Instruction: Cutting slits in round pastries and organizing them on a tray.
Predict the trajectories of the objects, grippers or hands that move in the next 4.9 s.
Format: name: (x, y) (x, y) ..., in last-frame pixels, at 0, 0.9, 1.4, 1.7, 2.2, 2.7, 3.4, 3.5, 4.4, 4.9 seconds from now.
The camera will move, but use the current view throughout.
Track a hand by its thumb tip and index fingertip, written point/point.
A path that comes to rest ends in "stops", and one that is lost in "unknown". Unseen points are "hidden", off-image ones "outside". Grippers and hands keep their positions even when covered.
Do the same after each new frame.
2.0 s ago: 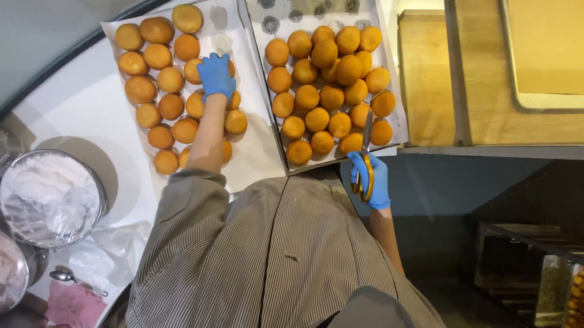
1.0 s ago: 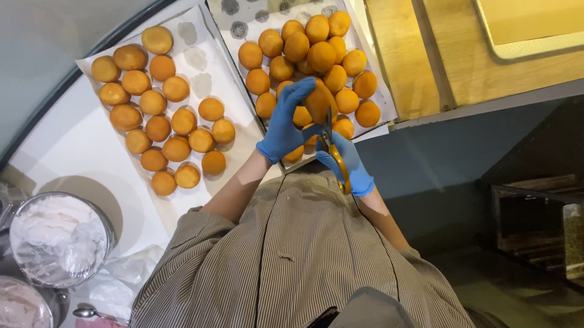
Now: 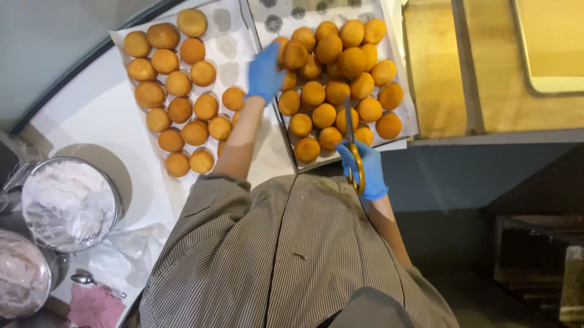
gold-handled scissors: (352, 149) (342, 153) (340, 144) (341, 141) (347, 146) (353, 150) (343, 153) (345, 152) (338, 145) (351, 148)
round golden pastry: (234, 98) (322, 79) (337, 94) (338, 94) (332, 75) stops
round golden pastry: (238, 119) (238, 119) (238, 119) (238, 119) (238, 119) (242, 120) (330, 86) (337, 99) (327, 104) (309, 72)
left hand: (283, 70)/(277, 44) (323, 100)/(318, 56) (331, 113)/(331, 71) (324, 108)/(323, 61) (316, 87)/(334, 60) (244, 124)/(247, 111) (330, 106)/(326, 63) (334, 118)/(334, 79) (310, 111)/(326, 93) (288, 91)/(290, 74)
right hand: (340, 146)/(340, 146) (328, 164)/(327, 139) (324, 148)/(331, 143) (325, 147)/(327, 140) (331, 147)/(338, 153) (342, 151)/(341, 151) (327, 163)/(327, 139) (327, 160)/(328, 134) (321, 152)/(327, 147) (335, 153)/(341, 148)

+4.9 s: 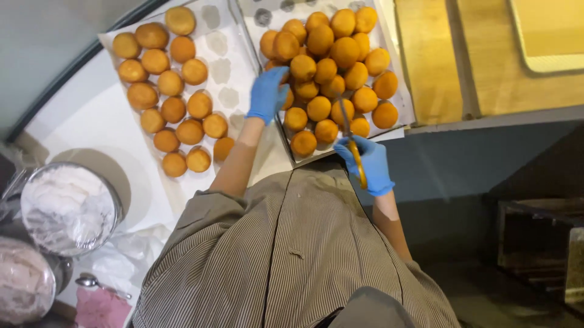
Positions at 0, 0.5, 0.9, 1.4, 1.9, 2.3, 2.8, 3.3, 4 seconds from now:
gold-handled scissors: (350, 143) (344, 145) (339, 149) (340, 143) (332, 140) (350, 149) (375, 152) (345, 145) (335, 151)
round golden pastry: (194, 71) (206, 79) (314, 69) (343, 98) (327, 92) (340, 90) (350, 90) stops
round golden pastry: (200, 105) (200, 105) (200, 105) (200, 105) (200, 105) (200, 105) (200, 105) (213, 97) (318, 70)
left hand: (285, 88)/(286, 70) (212, 80)/(202, 68) (317, 96)/(297, 52) (330, 121)/(323, 82) (309, 103)/(311, 66) (318, 97)/(334, 77) (261, 84)/(260, 85) (228, 100)/(211, 87) (323, 96)/(304, 44)
right hand: (334, 149)/(340, 143) (333, 149)/(334, 142) (325, 160)/(321, 139) (325, 149)/(328, 135) (319, 146)/(318, 144) (333, 151)/(337, 148) (360, 152)/(361, 155) (332, 149)/(334, 148) (323, 161)/(317, 144)

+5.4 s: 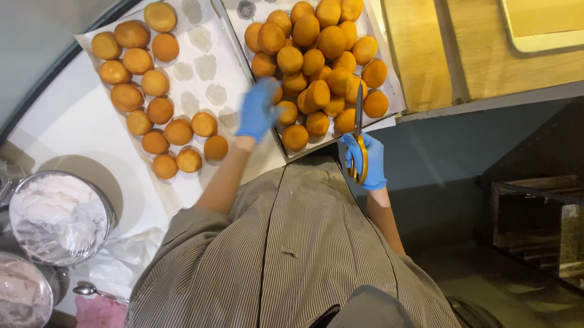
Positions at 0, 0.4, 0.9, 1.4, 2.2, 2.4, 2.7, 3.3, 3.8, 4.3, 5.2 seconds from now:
gold-handled scissors: (358, 138) (346, 136) (327, 152) (330, 145) (321, 140) (336, 150) (343, 141) (329, 138) (329, 151) (324, 137) (363, 139)
round golden pastry: (204, 124) (223, 114) (279, 75) (314, 101) (306, 97) (282, 94) (292, 101) stops
round golden pastry: (215, 148) (215, 148) (215, 148) (215, 148) (215, 148) (215, 148) (215, 148) (237, 118) (304, 78) (324, 96) (378, 51)
left hand: (281, 108)/(277, 84) (230, 123)/(219, 108) (300, 99)/(273, 51) (319, 118)/(310, 77) (295, 104)/(297, 71) (284, 103)/(278, 74) (282, 115)/(276, 89) (252, 131)/(238, 104) (311, 95)/(292, 49) (315, 112)/(309, 69) (359, 55)/(373, 46)
right hand: (346, 138)/(343, 142) (334, 136)/(332, 139) (315, 162)/(307, 145) (318, 156)/(309, 137) (307, 150)/(312, 145) (317, 153)/(325, 150) (329, 145)/(330, 147) (320, 143)/(320, 141) (315, 162)/(310, 141) (309, 145)/(313, 142) (349, 140)/(346, 143)

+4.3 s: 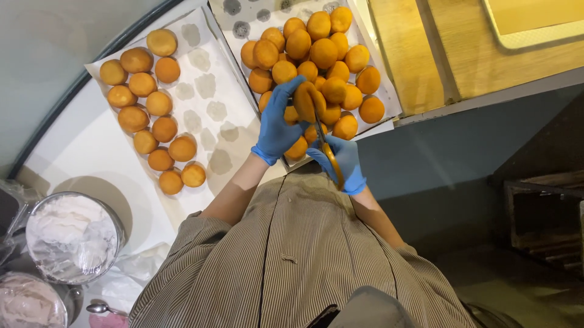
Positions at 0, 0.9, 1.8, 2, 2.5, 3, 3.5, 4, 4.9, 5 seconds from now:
gold-handled scissors: (323, 143) (362, 143) (343, 144) (331, 153) (329, 152) (318, 148) (355, 149) (362, 142) (319, 153) (319, 151)
round golden pastry: (308, 102) (367, 58) (348, 79) stops
pale round golden pastry: (162, 42) (162, 42) (229, 63) (254, 71) (303, 114) (302, 111) (364, 34) (335, 51) stops
round golden pastry: (167, 69) (167, 69) (167, 69) (167, 69) (167, 69) (167, 69) (167, 69) (169, 58) (262, 73) (271, 78)
left hand: (312, 119)/(302, 79) (354, 63)/(367, 53) (248, 72)/(228, 54) (285, 96)/(259, 56) (316, 130)/(304, 90) (304, 124)/(290, 83) (359, 35)/(367, 24) (184, 65)/(169, 49) (295, 96)/(274, 48) (298, 101)/(280, 54)
right hand: (309, 152)/(313, 149) (348, 145)/(346, 148) (335, 151)/(334, 144) (319, 162)/(312, 144) (313, 161)/(309, 137) (304, 154)/(302, 143) (341, 150)/(340, 151) (351, 146)/(348, 147) (305, 166)/(301, 137) (305, 166)/(302, 137)

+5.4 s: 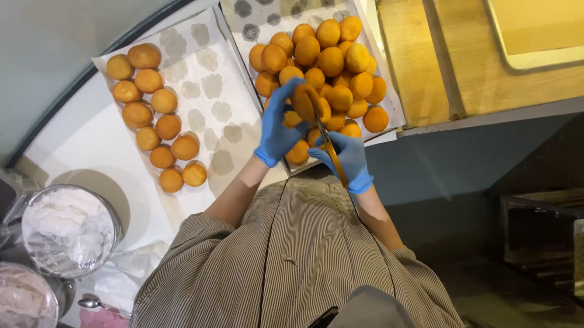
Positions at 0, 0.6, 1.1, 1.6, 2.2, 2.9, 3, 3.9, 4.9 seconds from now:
gold-handled scissors: (328, 145) (327, 146) (327, 145) (318, 153) (333, 155) (332, 145) (332, 146) (320, 152) (333, 155)
round golden pastry: (307, 103) (260, 43) (249, 41) stops
large round golden pastry: (144, 56) (144, 56) (196, 66) (251, 76) (312, 111) (286, 58) (282, 22) (268, 30) (268, 30)
round golden pastry: (149, 80) (149, 80) (149, 80) (149, 80) (149, 80) (149, 80) (149, 80) (226, 68) (324, 109)
left hand: (311, 122)/(299, 83) (265, 59)/(260, 28) (156, 46)/(135, 44) (272, 97)/(245, 61) (319, 133)/(308, 93) (279, 76)/(284, 41) (281, 41)/(283, 5) (246, 84)/(219, 54) (320, 121)/(309, 83)
right hand: (309, 154)/(317, 138) (313, 151)/(319, 152) (315, 152)/(316, 148) (308, 165)/(304, 150) (318, 164)/(315, 144) (319, 150)/(321, 151) (320, 152)/(321, 155) (307, 162)/(306, 153) (323, 162)/(314, 149)

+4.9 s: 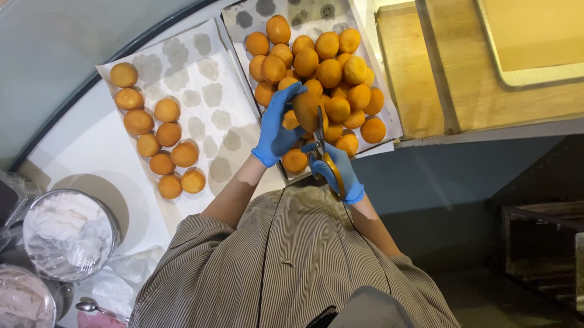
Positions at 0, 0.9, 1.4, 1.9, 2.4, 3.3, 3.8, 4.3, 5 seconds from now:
gold-handled scissors: (324, 157) (324, 153) (310, 165) (315, 171) (301, 170) (299, 163) (297, 155) (325, 174) (307, 186)
round golden pastry: (308, 110) (264, 38) stops
round golden pastry: (167, 110) (167, 110) (181, 115) (201, 103) (245, 113) (261, 125) (257, 117) (227, 100) (36, 203)
left hand: (311, 124)/(300, 87) (219, 73)/(202, 60) (182, 118)/(178, 104) (218, 111)/(201, 91) (277, 119)/(261, 82) (288, 138)/(275, 101) (272, 118)/(253, 75) (287, 105)/(253, 57) (267, 122)/(181, 72)
right hand: (313, 164)/(305, 151) (314, 157)/(309, 159) (300, 170)/(297, 169) (307, 174)/(302, 170) (289, 184)/(283, 157) (285, 173)/(281, 148) (283, 161)/(286, 165) (320, 190)/(302, 165) (302, 223)/(282, 176)

